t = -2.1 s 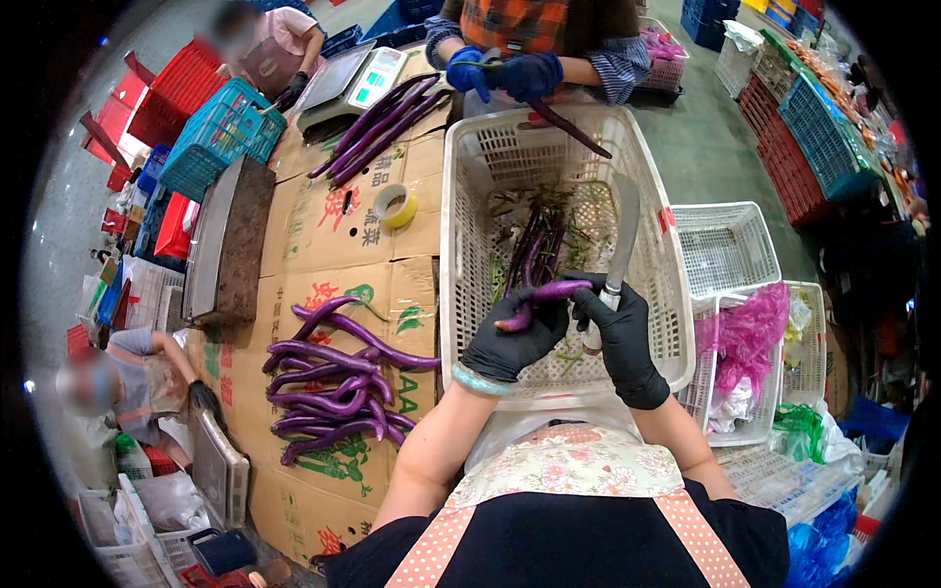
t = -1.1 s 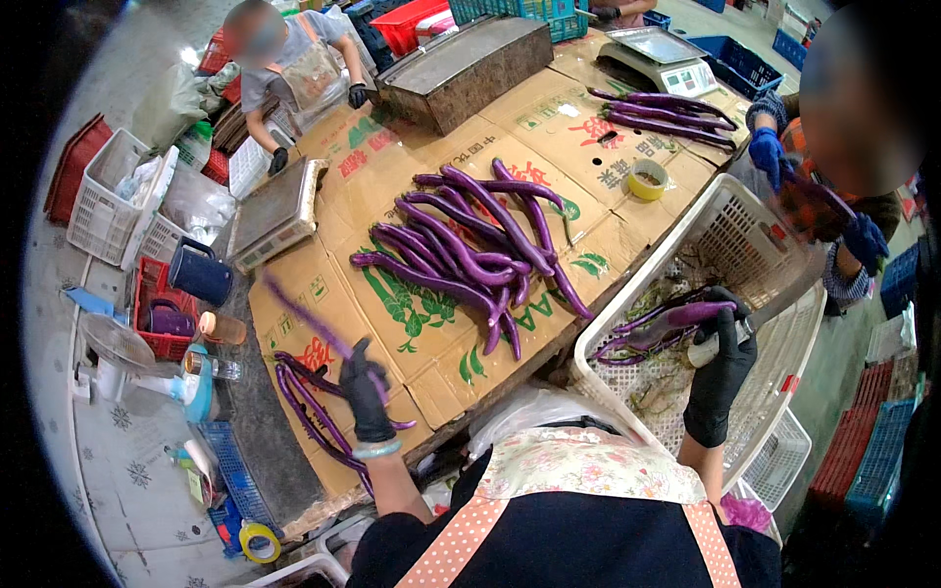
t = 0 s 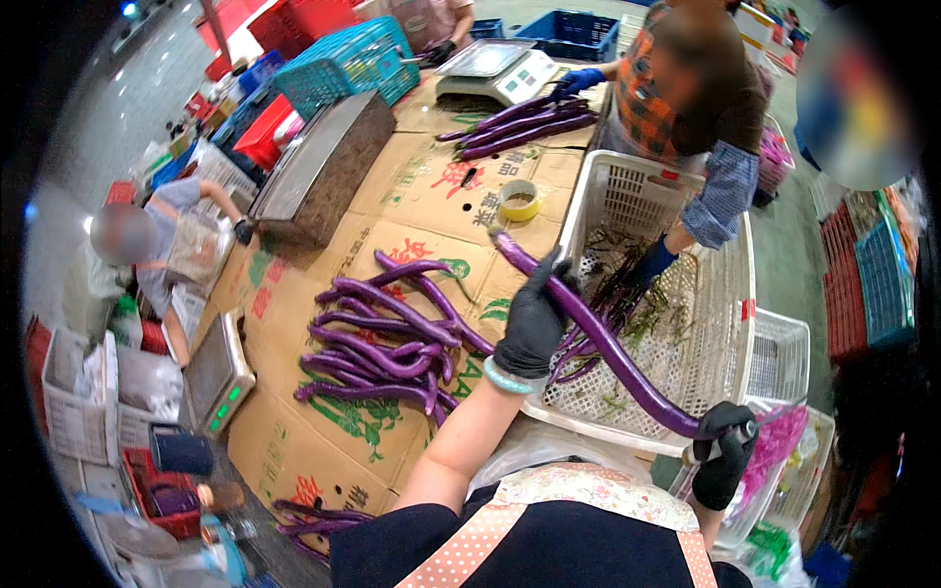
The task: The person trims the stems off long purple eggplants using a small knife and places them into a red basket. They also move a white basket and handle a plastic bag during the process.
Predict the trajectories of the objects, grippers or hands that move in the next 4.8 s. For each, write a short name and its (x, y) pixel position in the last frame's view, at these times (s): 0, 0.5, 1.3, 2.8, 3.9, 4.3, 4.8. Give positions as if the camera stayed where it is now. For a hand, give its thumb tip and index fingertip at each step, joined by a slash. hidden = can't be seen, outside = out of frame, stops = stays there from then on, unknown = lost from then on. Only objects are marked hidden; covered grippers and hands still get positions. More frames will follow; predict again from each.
white-handled curved knife: (735, 435) (641, 332) (707, 359) (744, 380) (747, 416) (749, 414) (700, 377)
long purple eggplant: (600, 338) (476, 353) (551, 347) (399, 335) hidden hidden hidden
long purple eggplant: hidden hidden hidden hidden (614, 301) (629, 335) (648, 345)
long purple eggplant: hidden hidden hidden hidden (610, 290) (639, 297) (658, 299)
long purple eggplant: hidden hidden hidden hidden (620, 298) (648, 305) (674, 329)
left hand: (546, 266)/(560, 253) (498, 297)/(512, 290) (561, 324)/(567, 300) (381, 334)/(366, 315) (596, 355)/(581, 317) (630, 329)/(624, 330) (623, 348)/(630, 335)
right hand: (721, 434)/(708, 432) (633, 362)/(635, 340) (701, 369)/(706, 358) (721, 380)/(717, 366) (742, 410)/(726, 407) (742, 408)/(724, 403) (686, 381)/(679, 371)

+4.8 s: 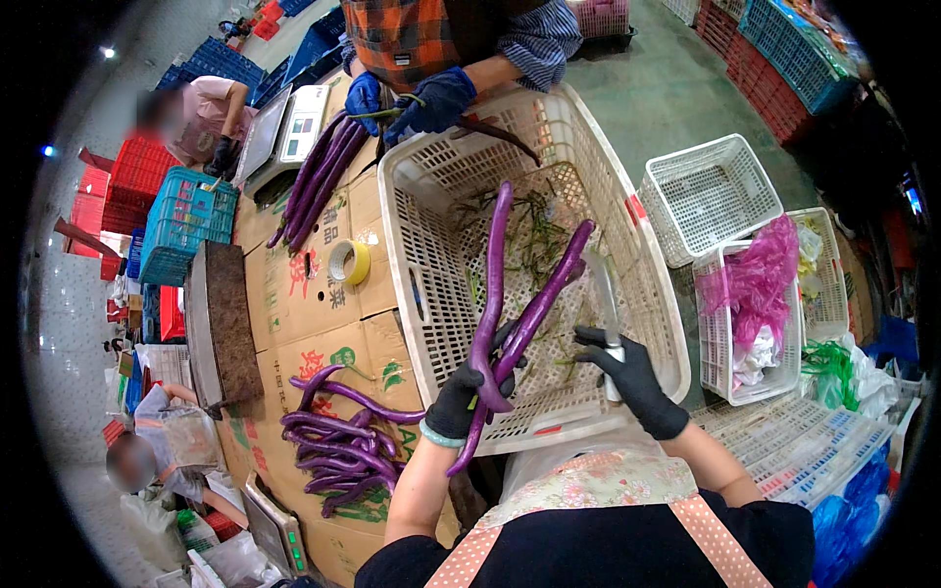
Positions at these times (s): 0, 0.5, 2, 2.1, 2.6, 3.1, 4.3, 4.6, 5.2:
white-handled curved knife: (610, 326) (582, 302) (451, 388) (461, 380) (552, 326) (439, 391) (438, 397) (464, 385) (445, 339)
long purple eggplant: (507, 360) (508, 381) (379, 460) (379, 460) (411, 406) (430, 427) (316, 446) (292, 448) (292, 448)
long purple eggplant: (493, 301) (467, 314) (415, 411) (415, 411) (415, 411) (415, 411) (415, 411) (413, 402) (400, 420)
long purple eggplant: (541, 306) (559, 310) (444, 418) stops
large white plastic basket: (529, 272) (529, 272) (507, 297) (512, 298) (514, 278) stops
left hand: (484, 378)/(507, 334) (482, 418)/(477, 366) (384, 506)/(369, 498) (383, 505)/(365, 489) (401, 389)/(388, 372) (436, 428)/(420, 405) (269, 461)/(261, 465) (396, 373)/(380, 352) (407, 415)/(392, 381)
right hand: (592, 346)/(585, 331) (540, 318)/(537, 307) (441, 408)/(435, 402) (445, 397)/(440, 390) (527, 345)/(524, 328) (468, 395)/(446, 376) (448, 424)/(445, 413) (460, 413)/(456, 401) (470, 348)/(455, 330)

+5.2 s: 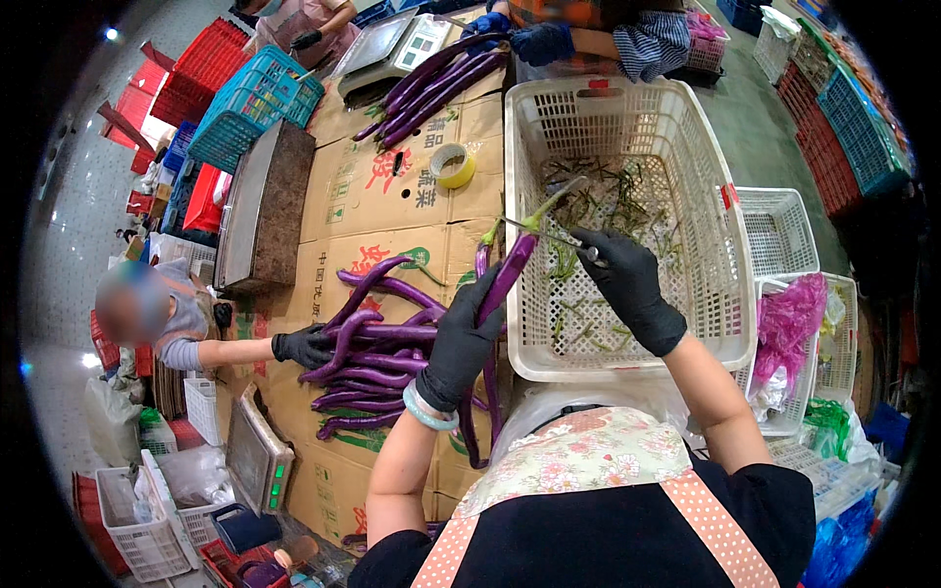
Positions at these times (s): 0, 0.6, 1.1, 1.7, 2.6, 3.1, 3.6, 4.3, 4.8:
white-handled curved knife: (566, 241) (635, 225) (414, 276) (353, 312) (495, 278) (562, 289) (554, 286) (730, 263) (625, 250)
long purple eggplant: (478, 323) (368, 410) (397, 419) (350, 382) hidden hidden hidden hidden hidden
long purple eggplant: (490, 360) (490, 360) (490, 360) (490, 360) (490, 360) (467, 367) (466, 358) (486, 252) (453, 311)
wavy purple eggplant: (413, 295) (413, 295) (413, 295) (341, 328) (358, 317) stops
bunch of purple eggplants: (375, 367) (375, 367) (384, 396) (337, 363) (313, 353) (282, 348) stops
left hand: (500, 311)/(496, 270) (336, 367)/(329, 349) (391, 416)/(378, 410) (320, 371)/(310, 372) (291, 365)/(279, 364) (429, 318)/(380, 300) (488, 302)/(483, 279) (391, 178)/(407, 169) (331, 334)/(333, 312)
right hand: (586, 257)/(581, 234) (640, 254)/(635, 246) (429, 300)/(435, 286) (370, 337)/(359, 324) (490, 318)/(486, 308) (546, 328)/(541, 315) (577, 304)/(569, 281) (703, 288)/(698, 270) (575, 271)/(566, 249)

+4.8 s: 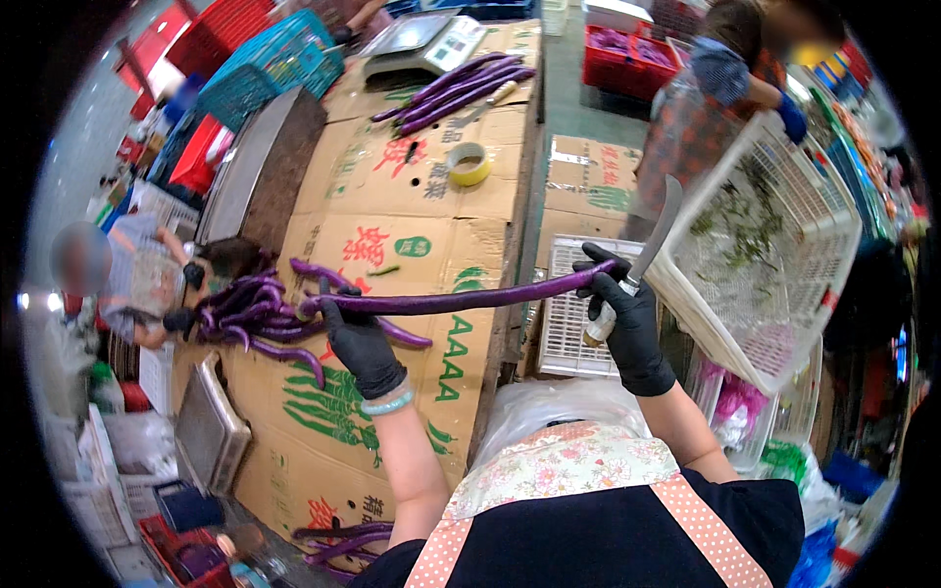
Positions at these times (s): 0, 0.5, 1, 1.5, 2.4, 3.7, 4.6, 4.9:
white-handled curved knife: (641, 265) (518, 290) (480, 339) (423, 328) (401, 282) hidden hidden hidden
long purple eggplant: (463, 300) (400, 335) (373, 337) (254, 352) (250, 388) hidden hidden hidden
wavy purple eggplant: (357, 301) (357, 301) (357, 301) (350, 293) (266, 279) hidden hidden hidden
left hand: (324, 305)/(328, 283) (406, 337)/(402, 318) (414, 346)/(388, 332) (283, 355)/(285, 349) (396, 348)/(377, 321) (603, 300)/(606, 264) (767, 316)/(767, 291) (768, 300)/(765, 276)
right hand: (594, 277)/(585, 256) (491, 318)/(482, 310) (465, 347)/(463, 355) (431, 338)/(426, 316) (387, 310)/(385, 303) (704, 397)/(698, 395) (716, 411)/(711, 411) (747, 372)/(744, 372)

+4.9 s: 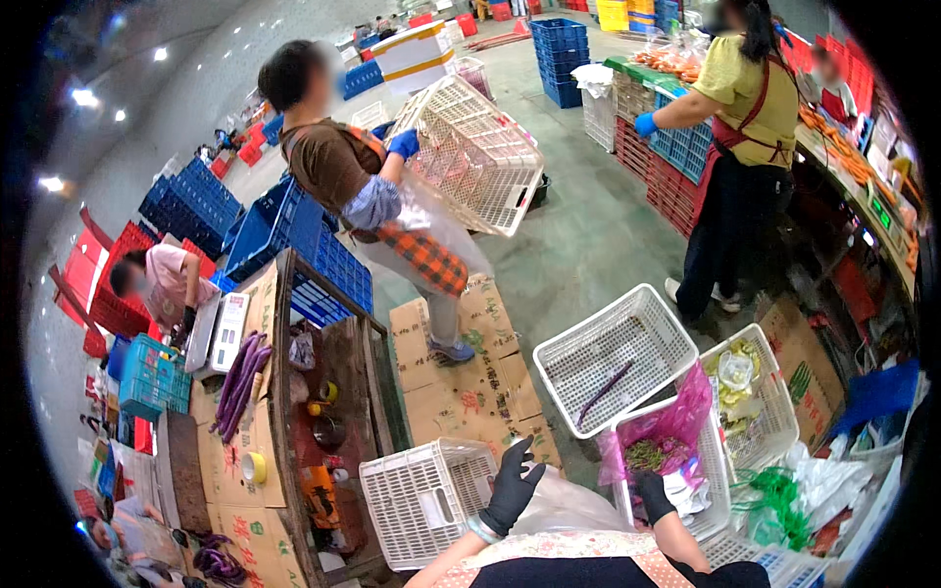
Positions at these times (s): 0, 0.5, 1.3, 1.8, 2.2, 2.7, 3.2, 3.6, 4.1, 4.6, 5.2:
red plastic basket: (422, 186) (422, 186) (422, 186) (422, 186) (422, 186) (422, 186) (429, 199) (432, 224) (427, 228) (424, 214) (419, 226)
pink plastic bag: (419, 173) (419, 173) (419, 173) (419, 173) (419, 173) (419, 173) (425, 188) (431, 216) (427, 222) (413, 207) (411, 214)
red tape strip: hidden hidden (418, 164) (418, 164) (418, 164) (418, 164) (419, 177) (424, 206) (420, 208) (407, 200) (402, 211)
left hand: (544, 467)/(532, 438) (476, 337)/(464, 316) (478, 246)/(470, 246) (487, 249)/(486, 256) (462, 226)/(465, 231) (473, 219)/(477, 223) (486, 175)/(485, 182) (521, 188)/(518, 193) (577, 187)/(578, 193) (640, 255)/(643, 257) (480, 460)/(485, 450)
right hand: (638, 474)/(633, 477) (567, 387)/(562, 388) (577, 242)/(576, 247) (548, 172)/(548, 176) (509, 177)/(512, 181) (476, 166)/(479, 169) (477, 190)/(470, 190) (491, 198)/(483, 202) (492, 222)/(490, 224) (463, 230)/(465, 226) (459, 258)/(461, 254)

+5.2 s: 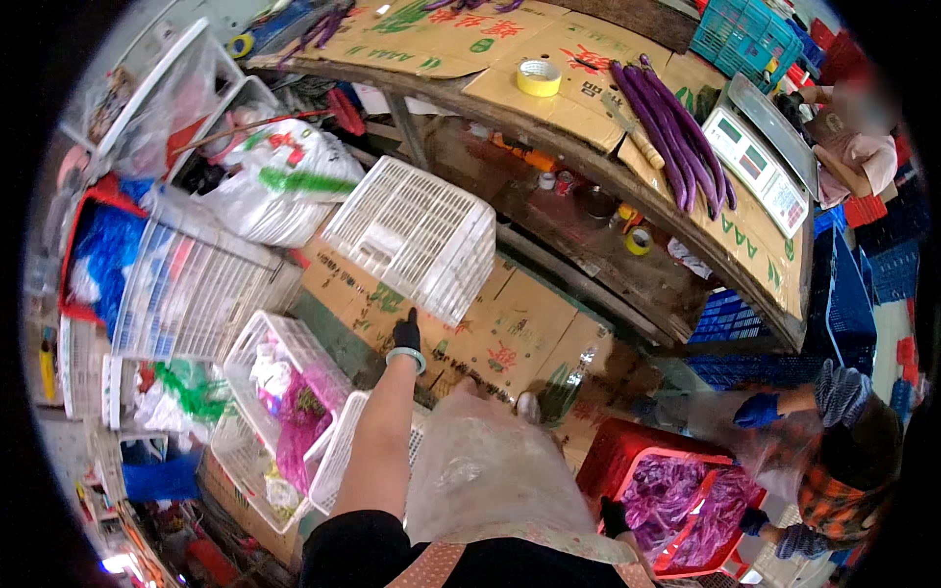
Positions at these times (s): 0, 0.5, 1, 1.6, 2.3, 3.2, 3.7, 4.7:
white slotted crate: (412, 238) (425, 261) (449, 285) (403, 225) (403, 225) hidden hidden hidden
red plastic basket: (673, 500) (620, 482) (585, 482) (495, 454) (416, 219) (431, 184) stops
pink plastic bag: (688, 509) (639, 498) (601, 503) (529, 476) (406, 208) (415, 174) (408, 180) (383, 169)
red tape strip: (694, 512) (650, 482) (615, 476) (469, 402) (337, 74) (423, 189) (327, 119) hidden
left hand: (410, 316)/(413, 329) (426, 310)/(439, 319) (461, 371)/(477, 369) (371, 387)/(400, 394) (337, 171)/(342, 185) (340, 99)/(344, 104) (366, 124)/(371, 124) (370, 120)/(401, 103)
right hand: (599, 499)/(600, 504) (536, 485)/(537, 491) (464, 498)/(471, 508) (388, 453)/(394, 470) (303, 184)/(321, 191) (468, 141)/(484, 150) (352, 117)/(359, 142) (256, 189)/(266, 192)

